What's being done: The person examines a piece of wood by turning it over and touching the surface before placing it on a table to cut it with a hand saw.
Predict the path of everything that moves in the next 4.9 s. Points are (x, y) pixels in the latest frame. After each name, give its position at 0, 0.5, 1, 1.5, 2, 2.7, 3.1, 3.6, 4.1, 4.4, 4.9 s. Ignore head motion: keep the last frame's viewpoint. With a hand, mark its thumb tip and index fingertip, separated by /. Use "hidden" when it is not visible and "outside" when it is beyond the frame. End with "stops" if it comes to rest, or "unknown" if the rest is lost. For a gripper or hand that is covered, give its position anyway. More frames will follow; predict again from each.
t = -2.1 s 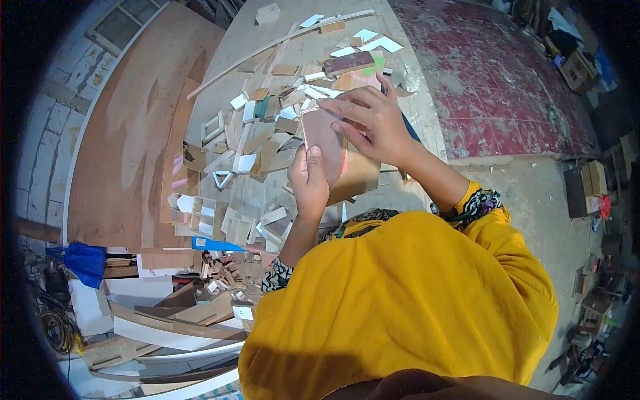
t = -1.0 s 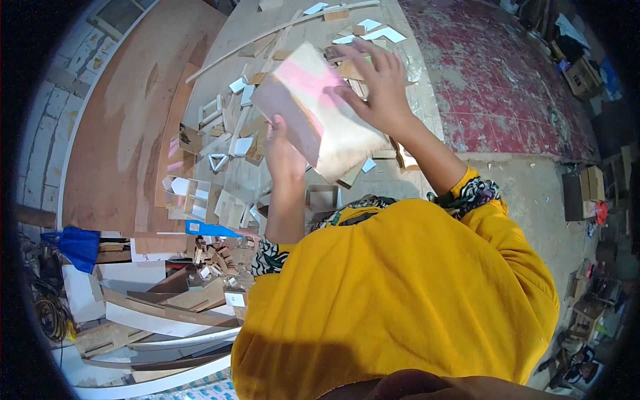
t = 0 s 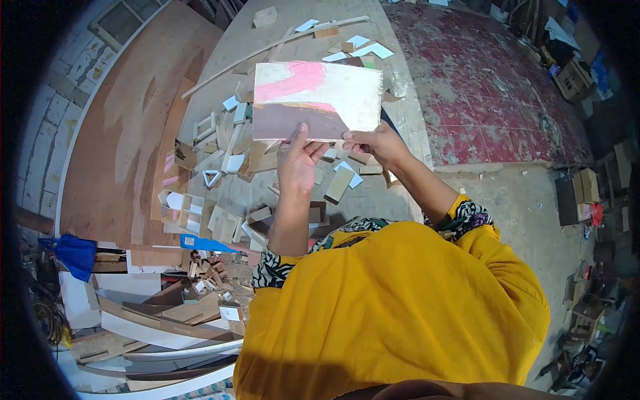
plywood board with pink paint and a mauve section: (316, 101) (341, 105) (349, 107) (349, 115) (354, 131) (352, 131) (352, 131) (338, 113) (338, 126) (339, 152) (314, 186)
hand saw with yellow handle: (390, 128) (390, 128) (390, 128) (390, 128) (390, 128) (390, 128) (390, 128) (390, 128) (390, 128) (398, 146) (386, 136)
left hand: (300, 127)/(301, 123) (334, 129)/(333, 125) (346, 130)/(346, 127) (347, 140)/(349, 136) (351, 153)/(353, 150) (353, 156)/(355, 152) (349, 154)/(352, 151) (326, 144)/(330, 137) (322, 153)/(328, 146) (324, 175)/(329, 169) (299, 210)/(306, 202)
right hand: (347, 134)/(347, 132) (392, 121)/(405, 95) (395, 137)/(394, 130) (382, 158)/(380, 120) (371, 171)/(366, 133) (369, 174)/(363, 134) (371, 170)/(362, 133) (404, 259)/(388, 242) (466, 198)/(474, 182) (408, 184)/(409, 175) (399, 178)/(398, 171)

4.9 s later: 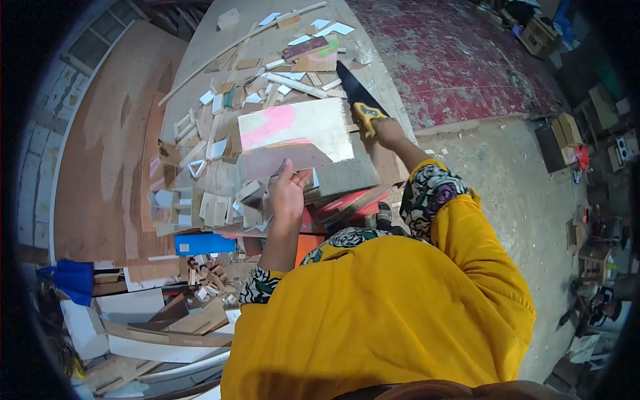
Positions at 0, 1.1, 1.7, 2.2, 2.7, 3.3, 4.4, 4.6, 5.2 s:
plywood board with pink paint and a mauve section: (296, 137) (413, 175) (412, 156) (416, 157) (418, 159) (416, 158) (422, 158) stops
hand saw with yellow handle: (358, 97) (487, 182) (494, 199) (489, 196) (473, 176) (443, 164) (448, 160) (449, 158) (455, 134)
left hand: (285, 161)/(291, 155) (399, 176)/(397, 176) (401, 151)/(398, 154) (399, 155)/(384, 151) (398, 155)/(397, 133) (399, 157)/(395, 133) (405, 157)/(404, 133) (409, 157)/(407, 134) (408, 160)/(412, 137)
right hand: (378, 132)/(376, 126) (486, 207)/(485, 205) (492, 226)/(490, 227) (485, 223)/(483, 223) (472, 204)/(470, 206) (437, 175)/(442, 176) (443, 175)/(449, 174) (445, 172)/(449, 172) (469, 160)/(469, 160)

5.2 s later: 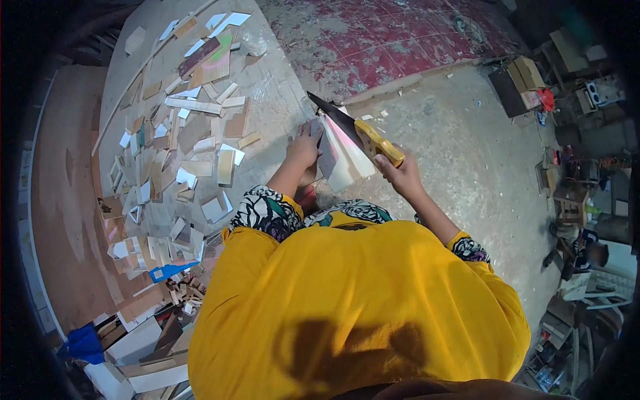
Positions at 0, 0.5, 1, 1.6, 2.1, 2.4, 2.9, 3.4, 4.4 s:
hand saw with yellow handle: (354, 128) (345, 138) (347, 144) (344, 139) (345, 140) (347, 140) (344, 149) (341, 140) (335, 122)
right hand: (376, 157)/(379, 154) (365, 173)/(369, 166) (368, 181)/(371, 176) (367, 169)/(368, 167) (366, 169)/(367, 166) (368, 173)/(369, 171) (362, 189)/(364, 185) (359, 178)/(361, 178) (348, 145)/(351, 148)

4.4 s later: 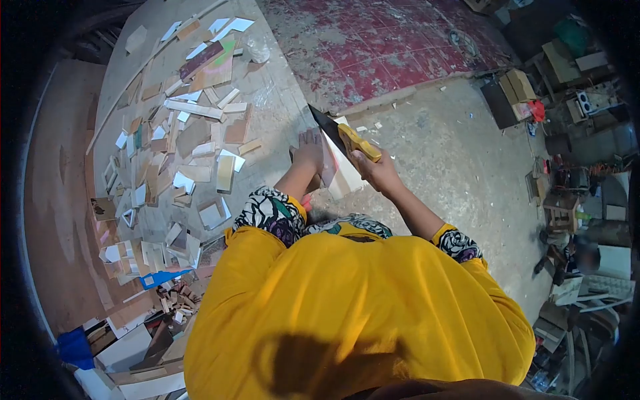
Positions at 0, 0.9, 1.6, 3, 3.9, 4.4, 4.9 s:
hand saw with yellow handle: (339, 131) (340, 133) (339, 132) (336, 134) (337, 138) (342, 140) (341, 144)
right hand: (352, 154)/(353, 157) (353, 151)/(354, 152) (352, 155)/(355, 158) (347, 156)/(352, 159) (349, 161)/(354, 163) (356, 163)/(357, 161) (355, 170)/(358, 171)

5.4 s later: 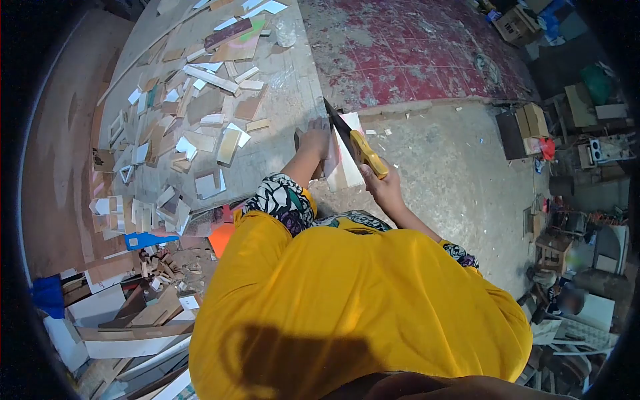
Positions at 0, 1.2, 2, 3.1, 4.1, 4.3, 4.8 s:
plywood board with pink paint and a mauve section: (341, 153) (345, 151) (346, 137) (354, 132) (367, 143) (360, 142) (353, 147)
hand saw with yellow handle: (351, 136) (338, 114) (253, 102) (253, 108) stops
left hand: (325, 154)/(326, 121) (327, 152)/(327, 121) (323, 144)/(319, 118) (342, 134)/(328, 111) (345, 129)/(349, 104) (329, 136)/(332, 114) (310, 145)/(314, 128)
right hand: (362, 166)/(364, 168) (364, 151)/(365, 153) (294, 152)/(294, 138) (368, 138)/(371, 127) (390, 108)/(392, 85) (391, 116)/(389, 98) (397, 115)/(396, 98)

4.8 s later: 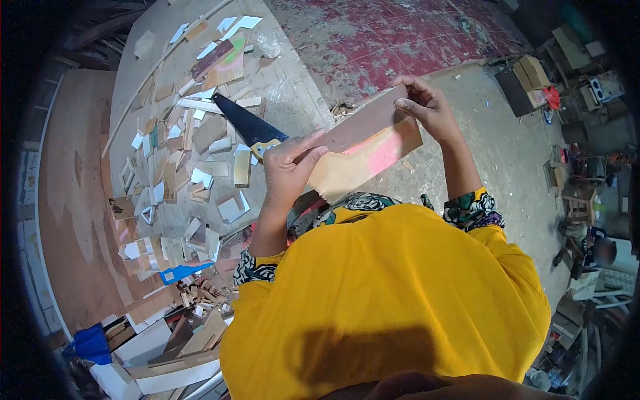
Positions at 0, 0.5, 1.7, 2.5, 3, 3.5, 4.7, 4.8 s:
plywood board with pink paint and a mauve section: (362, 144) (356, 147) (336, 141) (343, 146) (342, 146) (337, 130) (240, 125) (226, 147)
left hand: (320, 151)/(320, 134) (314, 156)/(302, 139) (316, 121)/(319, 110) (324, 134)/(324, 129) (320, 137)/(318, 135) (315, 123)/(313, 120) (212, 143)/(211, 138) (201, 165)/(201, 159)
right hand: (398, 103)/(393, 86) (400, 102)/(395, 84) (342, 73)/(339, 63) (347, 119)/(349, 111) (351, 145)/(353, 128) (346, 140)/(355, 107) (289, 150)/(291, 143) (290, 153)/(290, 147)

